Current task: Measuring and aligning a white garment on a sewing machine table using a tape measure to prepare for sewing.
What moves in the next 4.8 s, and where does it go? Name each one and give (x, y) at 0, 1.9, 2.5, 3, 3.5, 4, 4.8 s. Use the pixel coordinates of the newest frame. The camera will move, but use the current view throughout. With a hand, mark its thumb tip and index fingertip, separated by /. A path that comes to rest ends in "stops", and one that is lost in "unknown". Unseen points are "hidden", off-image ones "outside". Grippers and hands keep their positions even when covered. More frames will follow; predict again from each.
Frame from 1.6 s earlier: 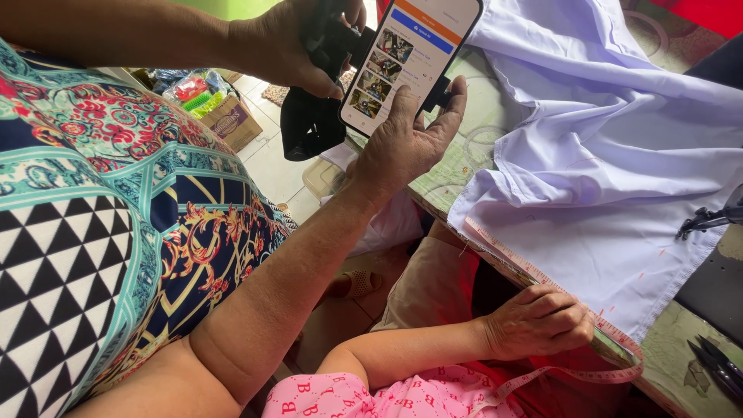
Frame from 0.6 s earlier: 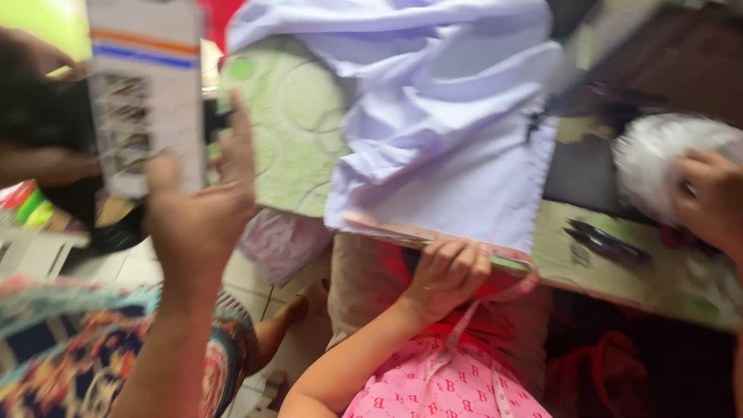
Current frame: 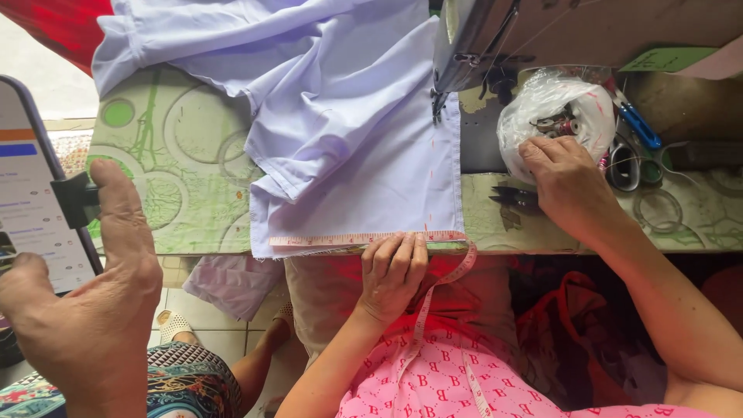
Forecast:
left hand: (416, 236)/(422, 240) (409, 252)/(415, 253) (415, 238)/(422, 242) stops
right hand: (546, 165)/(524, 143) (578, 158)/(589, 165) (584, 177)/(552, 151) (580, 130)/(564, 88) (576, 121)/(565, 123) (560, 175)/(531, 148) (553, 169)/(541, 152)

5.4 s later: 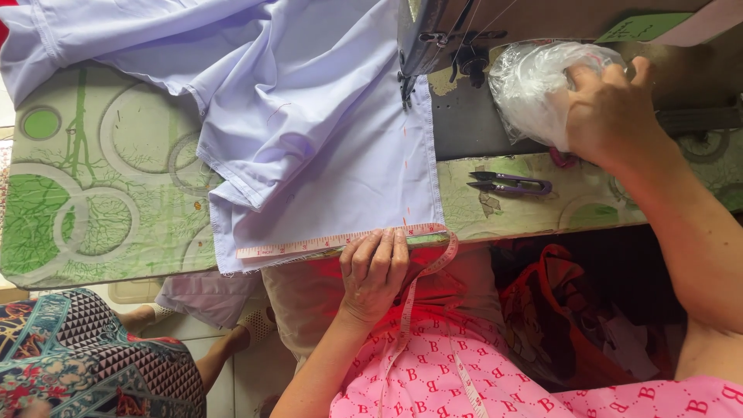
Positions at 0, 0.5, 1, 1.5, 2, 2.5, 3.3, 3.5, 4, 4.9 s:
white plastic bag of bobbins: (550, 93) (548, 91) (545, 95) (524, 99) (530, 98) (542, 91) (498, 94) (504, 93) (516, 109) (516, 113)
right hand: (583, 112)/(570, 112) (595, 117)/(585, 113) (579, 131)/(571, 136) (517, 143)/(507, 138) (529, 148)/(510, 133) (590, 135)/(562, 119) (491, 136)/(477, 124) (502, 145)/(485, 125) (559, 156)/(545, 137) (663, 47)/(662, 56)

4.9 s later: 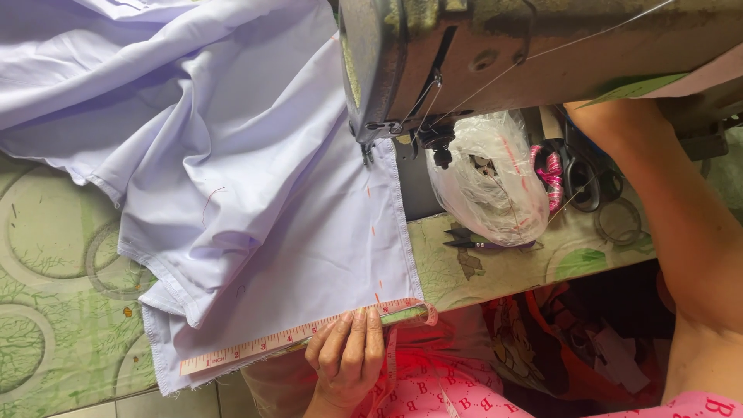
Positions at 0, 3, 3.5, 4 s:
left hand: (370, 310)/(375, 313) (384, 331)/(387, 320) (373, 319)/(387, 323) (378, 313)/(384, 321)
right hand: (637, 64)/(637, 74) (572, 59)/(579, 55) unknown

